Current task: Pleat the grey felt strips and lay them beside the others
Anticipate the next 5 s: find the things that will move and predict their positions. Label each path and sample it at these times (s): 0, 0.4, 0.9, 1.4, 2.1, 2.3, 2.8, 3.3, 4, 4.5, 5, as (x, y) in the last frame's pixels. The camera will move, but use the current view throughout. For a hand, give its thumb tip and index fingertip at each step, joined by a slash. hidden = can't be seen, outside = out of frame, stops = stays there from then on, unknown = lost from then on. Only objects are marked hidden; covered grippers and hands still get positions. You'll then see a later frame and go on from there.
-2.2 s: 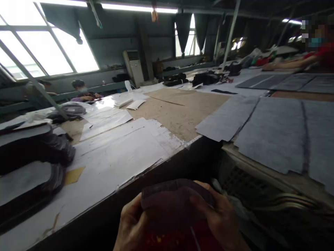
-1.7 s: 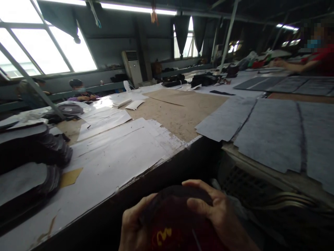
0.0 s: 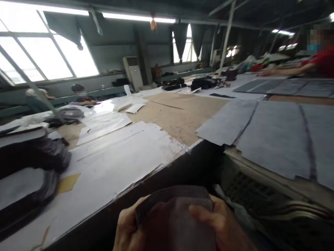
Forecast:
stack of grey felt pieces: (175, 220) (164, 202) (139, 150) (138, 147) (137, 140) (135, 135) (134, 135) (135, 139) (136, 141) (135, 140) (138, 144)
left hand: (158, 214)/(159, 209) (147, 202)/(147, 194) (132, 142)/(131, 142) (130, 137)/(131, 140) (130, 137)/(129, 137) (129, 136)/(130, 137) (127, 133)/(129, 135) (127, 138)/(131, 140) (130, 140)/(132, 144) (130, 141)/(131, 144) (128, 142)/(130, 146)
right hand: (188, 204)/(184, 200) (175, 186)/(173, 179) (142, 136)/(143, 135) (142, 135)/(143, 137) (143, 132)/(142, 134) (143, 131)/(138, 124) (143, 133)/(140, 128) (142, 133)/(142, 132) (140, 132)/(141, 137) (147, 125)/(143, 133) (144, 135)/(144, 136)

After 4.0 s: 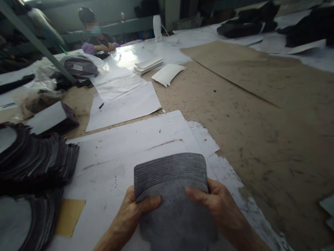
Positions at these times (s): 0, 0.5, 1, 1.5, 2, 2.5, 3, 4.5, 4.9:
stack of grey felt pieces: (174, 202) (170, 199) (176, 200) (178, 197) (179, 195) (165, 190) (166, 189) (164, 191) (164, 187)
left hand: (161, 198)/(161, 188) (162, 198)/(160, 187) (155, 182)/(157, 183) (164, 195)/(162, 189) (167, 186)/(164, 181) (160, 181)/(150, 178) (151, 178)/(147, 174) (145, 164)/(141, 158) (143, 160)/(140, 151)
right hand: (187, 185)/(183, 180) (204, 166)/(186, 170) (189, 181)/(187, 172) (193, 179)/(188, 173) (191, 178)/(184, 174) (183, 183)/(185, 166) (182, 180)/(188, 165) (170, 161)/(170, 154) (169, 153)/(173, 149)

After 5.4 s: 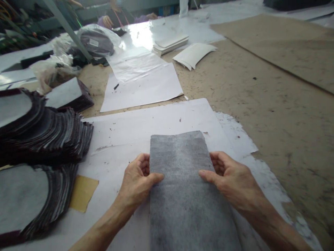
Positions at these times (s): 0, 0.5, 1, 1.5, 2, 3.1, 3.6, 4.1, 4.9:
stack of grey felt pieces: (184, 190) (183, 198) (181, 202) stops
left hand: (166, 174)/(158, 161) (156, 174)/(148, 158) (170, 248)/(177, 221) (169, 245)/(171, 238) outside/(176, 233) unknown
right hand: (201, 167)/(204, 158) (205, 176)/(211, 159) (205, 242)/(192, 220) (204, 242)/(194, 234) (207, 229)/(191, 218) (210, 207)/(185, 198) (208, 204)/(186, 198) (207, 203)/(186, 196) (215, 220)/(230, 248)

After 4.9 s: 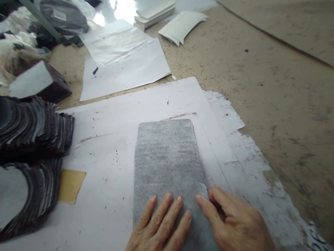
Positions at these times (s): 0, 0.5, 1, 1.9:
stack of grey felt pieces: (170, 183) (170, 180) (165, 176) (163, 170)
left hand: (182, 247)/(186, 216) (160, 236)/(160, 196) (134, 172)/(128, 161) (146, 162)/(144, 146)
right hand: (201, 193)/(214, 214) (192, 206)/(215, 164) (208, 176)/(208, 158) (189, 161)/(179, 160)

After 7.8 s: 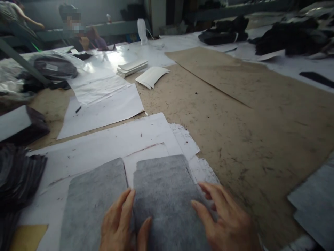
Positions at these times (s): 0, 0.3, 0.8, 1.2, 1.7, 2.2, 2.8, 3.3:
stack of grey felt pieces: (168, 204) (168, 202) (170, 200) (169, 200) (170, 198) (170, 196) (170, 201) (170, 204)
left hand: (144, 214)/(136, 191) (151, 216)/(151, 195) (150, 215)/(150, 195) (149, 216)/(150, 195) (149, 214)/(150, 194) (149, 212)/(152, 193) (149, 216)/(156, 194) (150, 218)/(155, 193)
right hand: (198, 197)/(198, 185) (183, 172)/(183, 159) (180, 168)/(180, 158) (180, 163)/(181, 162) (183, 164)/(186, 169) (185, 164)/(187, 168) (188, 175)/(184, 169) (185, 178)/(189, 178)

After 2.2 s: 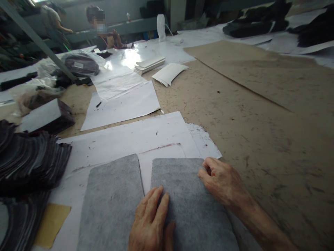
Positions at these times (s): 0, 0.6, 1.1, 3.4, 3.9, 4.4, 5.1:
stack of grey felt pieces: (187, 202) (187, 208) (186, 211) (185, 227) (185, 224) (188, 229) (189, 225)
left hand: (163, 215)/(168, 196) (163, 219)/(171, 197) (164, 221)/(170, 196) outside (156, 231)/(153, 231) (153, 230)/(151, 239) (151, 227)/(151, 228)
right hand: (204, 170)/(206, 174) (209, 183)/(204, 175) (203, 185)/(208, 185) (210, 241)/(201, 221) (217, 229)/(219, 227) (226, 222)/(223, 226) (219, 225)/(226, 227)

